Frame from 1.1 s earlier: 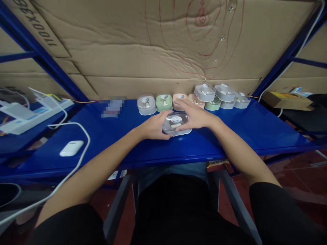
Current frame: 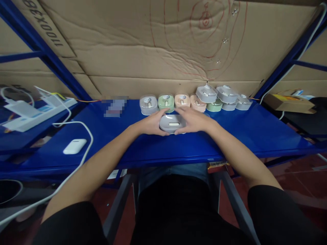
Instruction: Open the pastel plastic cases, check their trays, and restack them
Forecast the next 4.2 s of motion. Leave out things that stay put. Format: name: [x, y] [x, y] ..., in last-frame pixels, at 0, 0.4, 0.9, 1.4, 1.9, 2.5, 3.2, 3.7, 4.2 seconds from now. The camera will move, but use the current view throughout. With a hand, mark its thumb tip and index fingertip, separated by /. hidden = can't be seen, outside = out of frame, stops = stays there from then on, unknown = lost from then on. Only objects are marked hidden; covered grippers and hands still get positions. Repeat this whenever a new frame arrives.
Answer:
gray oval case with slotted tray: [172, 123] [172, 121] [177, 126] [182, 130] [182, 130] [179, 131] [178, 120] [176, 124] [179, 123]
clear plastic lid: [198, 115] [202, 117] [200, 117] [198, 116] [193, 108] [180, 126] [179, 116] [176, 121] [179, 121]
cream case base: [168, 129] [165, 129] [164, 118] [167, 117] [167, 117] [165, 117] [164, 124] hidden hidden
left hand: [167, 135]/[170, 109] [168, 134]/[170, 107] [164, 128]/[164, 108] [164, 127]/[163, 108] [164, 127]/[163, 108] [164, 128]/[164, 109] [170, 133]/[170, 110] [176, 136]/[175, 111] [169, 129]/[170, 108]
right hand: [174, 131]/[175, 112] [170, 131]/[169, 112] [181, 141]/[173, 119] [188, 115]/[192, 111] [190, 121]/[187, 104] [185, 139]/[174, 120] [182, 135]/[172, 109] [180, 136]/[171, 114] unknown

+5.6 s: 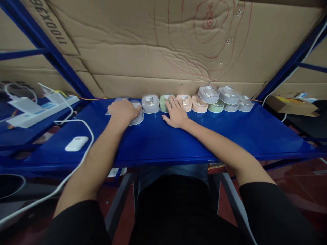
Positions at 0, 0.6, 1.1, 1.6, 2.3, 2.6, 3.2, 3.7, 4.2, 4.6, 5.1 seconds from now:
green oval case with slotted tray: [166, 103] [169, 117] [173, 125] [167, 121] [171, 117] [172, 117] [171, 114] [176, 107] [173, 132] [176, 133] [176, 133]
clear plastic lid: [167, 99] [170, 113] [173, 121] [190, 112] [191, 115] [191, 115] [191, 115] [191, 115] [191, 115] [197, 118] [176, 121]
right hand: [163, 116]/[165, 102] [160, 120]/[170, 110] [174, 136]/[168, 115] [191, 122]/[189, 110] [182, 128]/[179, 106] [176, 130]/[174, 108] [171, 125]/[171, 107] [176, 117]/[177, 101] [181, 146]/[170, 123] [190, 126]/[192, 115] [182, 135]/[171, 115]

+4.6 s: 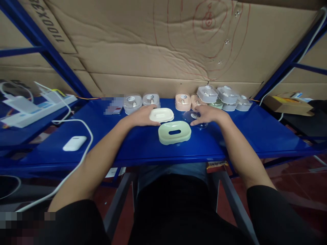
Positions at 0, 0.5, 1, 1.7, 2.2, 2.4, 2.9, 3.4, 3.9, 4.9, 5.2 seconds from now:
green oval case with slotted tray: [175, 132] [175, 132] [172, 133] [178, 116] [175, 122] [174, 124] [174, 119] [170, 111] [167, 105] [167, 102] [167, 102]
clear plastic lid: [196, 118] [175, 120] [172, 128] [179, 112] [176, 119] [174, 120] [174, 116] [170, 108] [167, 102] [167, 99] [167, 99]
cream case base: [161, 115] [161, 115] [161, 115] [174, 128] [180, 133] hidden hidden hidden hidden hidden hidden
left hand: [161, 125]/[160, 111] [162, 125]/[161, 113] [162, 125]/[162, 115] [171, 135]/[172, 112] [170, 135]/[173, 111] [170, 134]/[174, 112] [162, 117]/[161, 111] [165, 115]/[161, 116] [164, 117]/[163, 108] [165, 119]/[164, 108] [165, 120]/[164, 108]
right hand: [189, 125]/[191, 114] [181, 134]/[170, 114] [177, 142]/[164, 122] [180, 126]/[174, 103] [176, 134]/[171, 112] [175, 136]/[169, 113] [176, 125]/[185, 121] [174, 129]/[175, 125] [171, 129]/[167, 121] [170, 126]/[168, 122] [185, 100]/[184, 103]

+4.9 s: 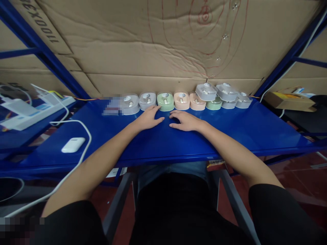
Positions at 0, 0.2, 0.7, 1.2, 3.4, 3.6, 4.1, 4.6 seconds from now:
gray oval case with slotted tray: [243, 101] [243, 101] [242, 101] [242, 101] [170, 120] [170, 120] [174, 123] [174, 122]
clear plastic lid: [243, 98] [243, 98] [243, 97] [243, 97] [194, 111] [194, 114] [199, 115] [199, 115]
left hand: [164, 119]/[163, 107] [164, 119]/[163, 107] [164, 119]/[163, 108] [164, 121]/[163, 110] [165, 130]/[168, 111] [166, 132]/[168, 111] [170, 134]/[173, 110] [175, 134]/[175, 106]
right hand: [169, 126]/[167, 122] [183, 99]/[183, 102] [235, 88]/[240, 85] [239, 98]/[242, 96] [190, 121]/[191, 106] [191, 125]/[194, 113] [182, 121]/[183, 109] [174, 135]/[171, 113]

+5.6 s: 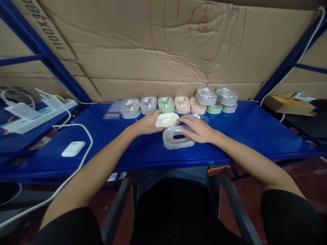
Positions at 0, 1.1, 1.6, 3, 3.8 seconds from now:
gray oval case with slotted tray: [178, 137] [177, 138] [177, 137] [185, 125] [181, 127]
clear plastic lid: [200, 118] [177, 132] [178, 132] [186, 122] [182, 123]
left hand: [166, 129]/[166, 112] [168, 130]/[168, 114] [167, 131]/[168, 116] [166, 131]/[163, 110] [178, 140]/[177, 114]
right hand: [178, 133]/[175, 123] [178, 146]/[172, 120] [177, 147]/[172, 122] [185, 138]/[180, 113] [181, 140]/[176, 115]

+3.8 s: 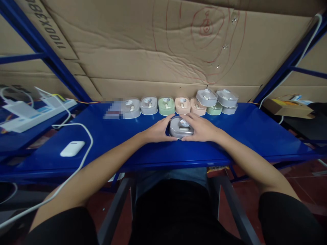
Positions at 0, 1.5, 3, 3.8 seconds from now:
gray oval case with slotted tray: [181, 128] [243, 106] stops
clear plastic lid: [182, 125] [243, 103] stops
gray case with clear lid: [227, 98] [227, 98] [182, 128] [181, 129]
right hand: [181, 141]/[176, 116] [247, 98]/[248, 103] [185, 140]/[181, 116] [185, 139]/[182, 117]

